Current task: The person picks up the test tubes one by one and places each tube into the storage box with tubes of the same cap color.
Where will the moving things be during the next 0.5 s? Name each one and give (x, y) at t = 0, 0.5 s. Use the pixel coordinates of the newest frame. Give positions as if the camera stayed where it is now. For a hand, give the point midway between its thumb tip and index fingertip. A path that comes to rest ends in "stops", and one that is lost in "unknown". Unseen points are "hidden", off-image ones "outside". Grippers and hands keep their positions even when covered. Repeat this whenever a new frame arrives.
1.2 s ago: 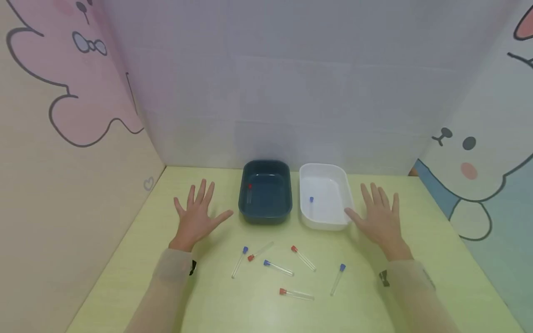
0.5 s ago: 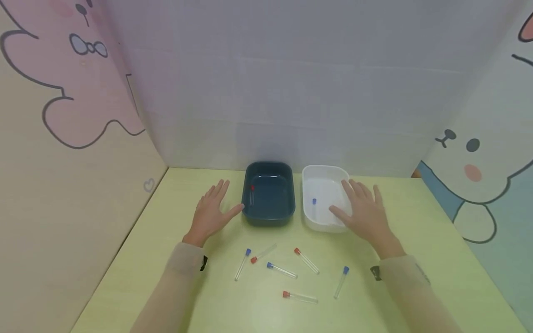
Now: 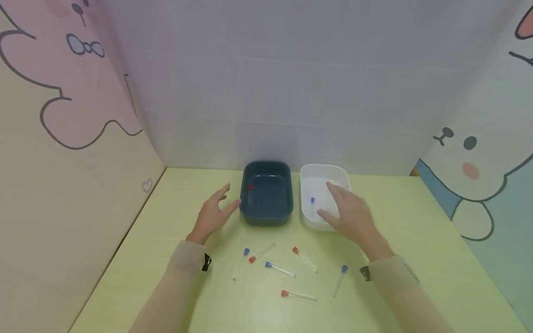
right hand: (323, 197) (316, 206)

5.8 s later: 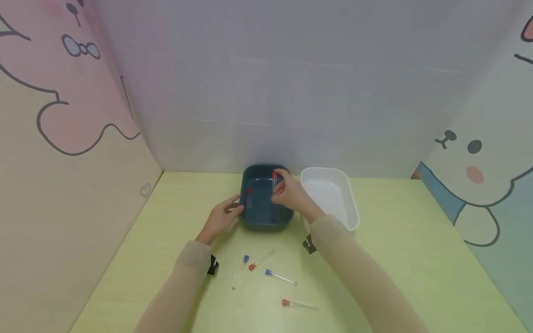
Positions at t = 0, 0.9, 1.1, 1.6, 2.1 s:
red-capped test tube: (274, 185) (266, 188) (263, 191) (259, 192) (256, 194)
right hand: (272, 184) (263, 188) (259, 190) (256, 191) (254, 194)

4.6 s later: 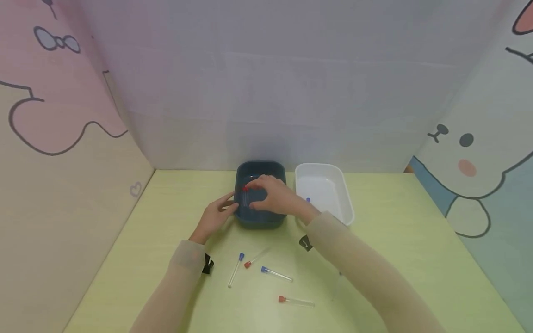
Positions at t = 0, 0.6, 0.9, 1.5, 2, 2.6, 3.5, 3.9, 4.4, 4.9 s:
red-capped test tube: (257, 257) (257, 257) (257, 257) (257, 257) (257, 257) (257, 254) (253, 235) (252, 231) (253, 220) (258, 208)
right hand: (247, 198) (245, 227) (246, 237) (248, 247) (251, 257) (251, 256) (249, 239) (246, 232) (243, 215) (250, 201)

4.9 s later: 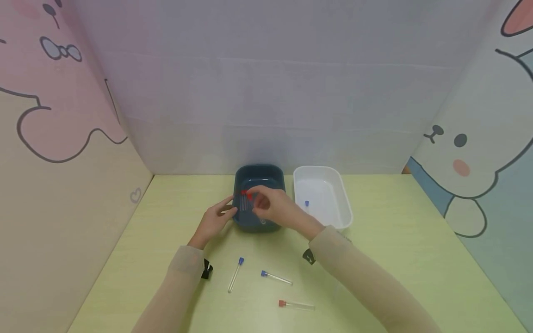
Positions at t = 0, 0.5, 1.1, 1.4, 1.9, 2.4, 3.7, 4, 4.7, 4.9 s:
red-capped test tube: (257, 209) (256, 200) (257, 194) (258, 191) (258, 190) (255, 190) (253, 196) (250, 200) stops
right hand: (249, 203) (252, 197) (254, 194) (255, 190) (255, 189) (252, 190) (250, 196) (249, 197) (247, 193) (246, 191)

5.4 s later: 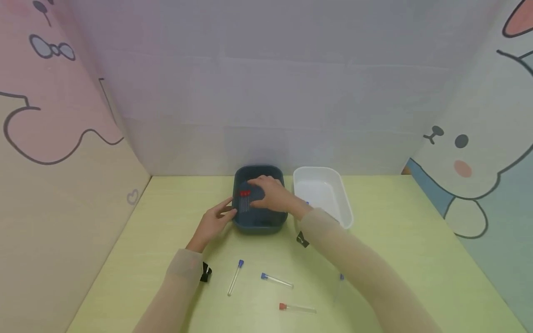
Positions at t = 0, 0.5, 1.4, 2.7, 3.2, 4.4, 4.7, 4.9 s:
red-capped test tube: (297, 308) (297, 308) (297, 308) (297, 308) (298, 314) (292, 256) (291, 245) (289, 237)
right hand: (248, 194) (253, 212) (280, 268) (292, 319) (292, 316) (283, 254) (284, 241) (284, 232)

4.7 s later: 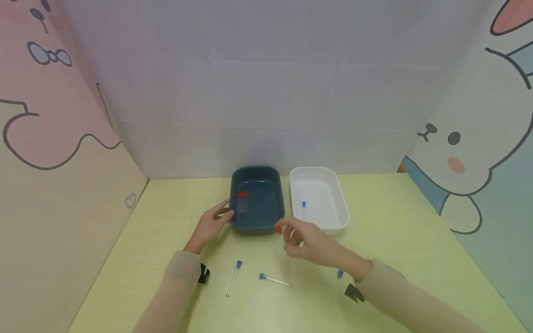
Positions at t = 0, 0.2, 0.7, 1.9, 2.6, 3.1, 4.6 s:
red-capped test tube: (286, 243) (284, 236) (279, 224) (267, 193) (260, 188) (255, 190) (247, 200)
right hand: (279, 239) (280, 231) (276, 221) (263, 192) (256, 187) (252, 189) (244, 196)

